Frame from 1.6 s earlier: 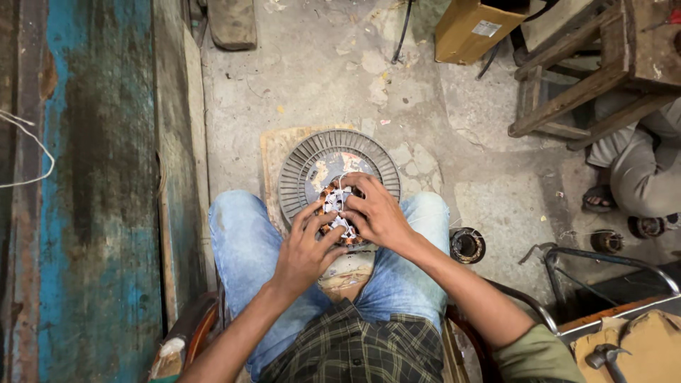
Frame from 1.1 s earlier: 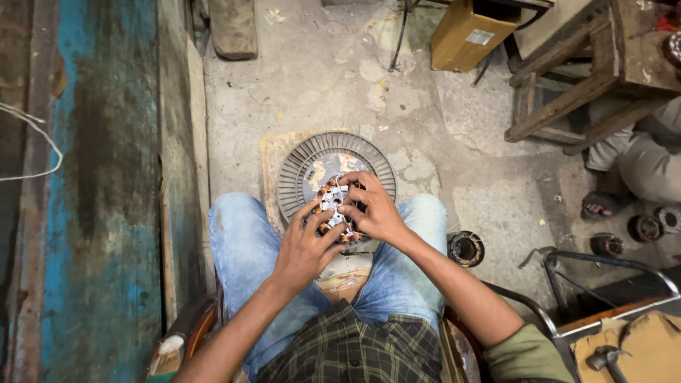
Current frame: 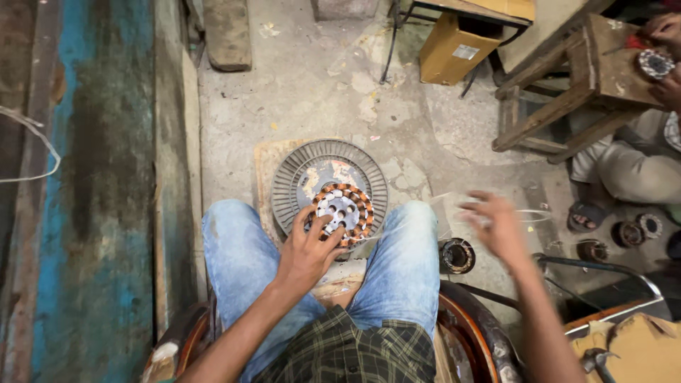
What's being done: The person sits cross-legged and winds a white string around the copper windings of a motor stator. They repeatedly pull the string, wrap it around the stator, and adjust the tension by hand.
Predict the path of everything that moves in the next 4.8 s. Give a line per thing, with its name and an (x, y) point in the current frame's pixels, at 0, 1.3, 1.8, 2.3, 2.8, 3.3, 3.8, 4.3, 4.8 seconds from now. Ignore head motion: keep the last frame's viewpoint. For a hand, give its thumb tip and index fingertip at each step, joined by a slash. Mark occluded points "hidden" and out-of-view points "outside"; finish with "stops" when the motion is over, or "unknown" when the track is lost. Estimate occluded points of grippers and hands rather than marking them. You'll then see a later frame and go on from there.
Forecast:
white string: (410, 218) (336, 246) (340, 275) (329, 224) (299, 245) (348, 255) (313, 235) (302, 214) (310, 244)
left hand: (342, 252)/(342, 229) (333, 246)/(333, 223) (339, 296)/(343, 267) (238, 225)/(246, 220) (273, 268)/(283, 265) (325, 292)/(328, 271) (261, 239)/(251, 225) (172, 225)/(168, 215) (300, 270)/(309, 257)
right hand: (465, 220)/(467, 207) (352, 261)/(349, 279) (383, 273)/(381, 278) (425, 219)/(425, 215) (381, 261)/(376, 254) (347, 288)/(349, 282) (377, 260)/(374, 257) (423, 217)/(420, 213) (367, 269)/(364, 266)

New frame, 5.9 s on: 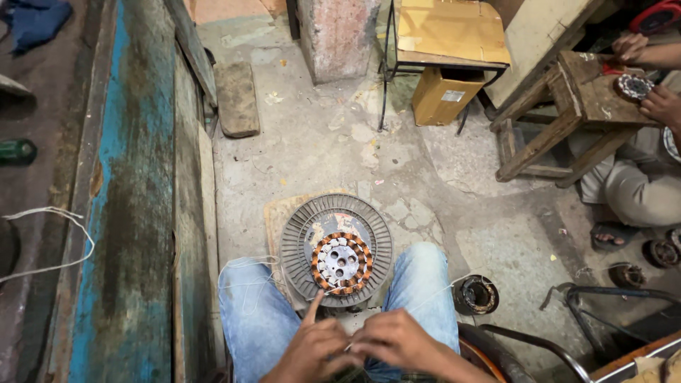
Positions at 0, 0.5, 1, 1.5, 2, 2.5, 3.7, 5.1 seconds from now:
white string: (325, 298) (278, 273) (292, 276) (311, 279) (317, 290) (315, 301) (283, 275) (284, 287)
left hand: (345, 344)/(344, 333) (323, 327)/(314, 301) (262, 300)/(238, 280) (219, 285)/(211, 278) (260, 305)/(265, 305) (349, 345)/(351, 333) (342, 339)/(342, 318) (336, 300)/(334, 293)
right hand: (361, 345)/(360, 339) (348, 336)/(347, 332) (379, 297)/(377, 296) (398, 283)/(394, 281) (390, 302)/(387, 297) (365, 339)/(363, 335) (367, 327)/(358, 315) (361, 303)/(362, 295)

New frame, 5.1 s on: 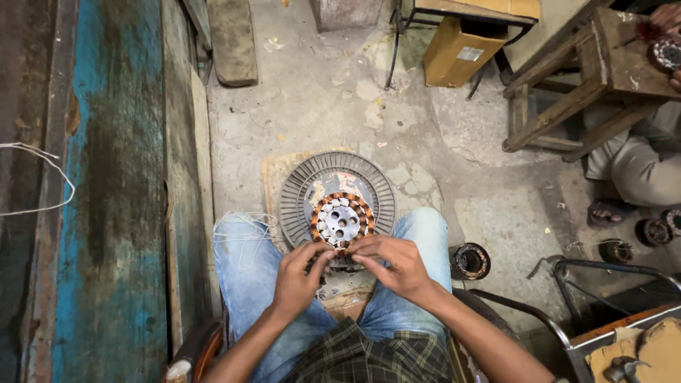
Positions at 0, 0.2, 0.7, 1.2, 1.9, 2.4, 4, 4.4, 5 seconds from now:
white string: (279, 236) (266, 230) (261, 232) (258, 230) (259, 232) (258, 232) (359, 239) (391, 236) (361, 242)
left hand: (331, 253)/(330, 247) (332, 252)/(328, 243) (334, 256)/(326, 246) (333, 257)/(327, 246) (334, 258)/(327, 246) (343, 267)/(341, 251) (340, 270)/(342, 277) (331, 269)/(331, 278) (339, 275)/(341, 281)
right hand: (358, 258)/(360, 250) (359, 242)/(362, 238) (367, 231)/(370, 228) (367, 229)/(372, 229) (364, 215)/(369, 217) (351, 234)/(352, 231) (485, 224)/(499, 192) (594, 216)/(577, 213) (458, 247)/(448, 244)

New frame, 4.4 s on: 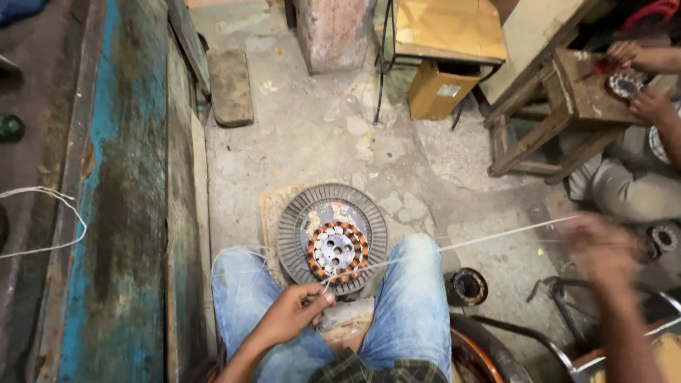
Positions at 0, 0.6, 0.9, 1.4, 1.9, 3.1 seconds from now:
white string: (388, 263) (360, 271) (394, 276) (392, 265) (356, 276) (405, 268)
left hand: (331, 300)/(332, 309) (339, 305)/(341, 311) (339, 306)/(339, 313) (336, 312)/(339, 314) (330, 314)/(320, 320) (317, 302)/(322, 312)
right hand: (581, 229)/(565, 228) (456, 270)/(446, 267) (564, 226)/(580, 241) (546, 224)/(539, 217) (401, 293)/(398, 289) (586, 228)/(604, 208)

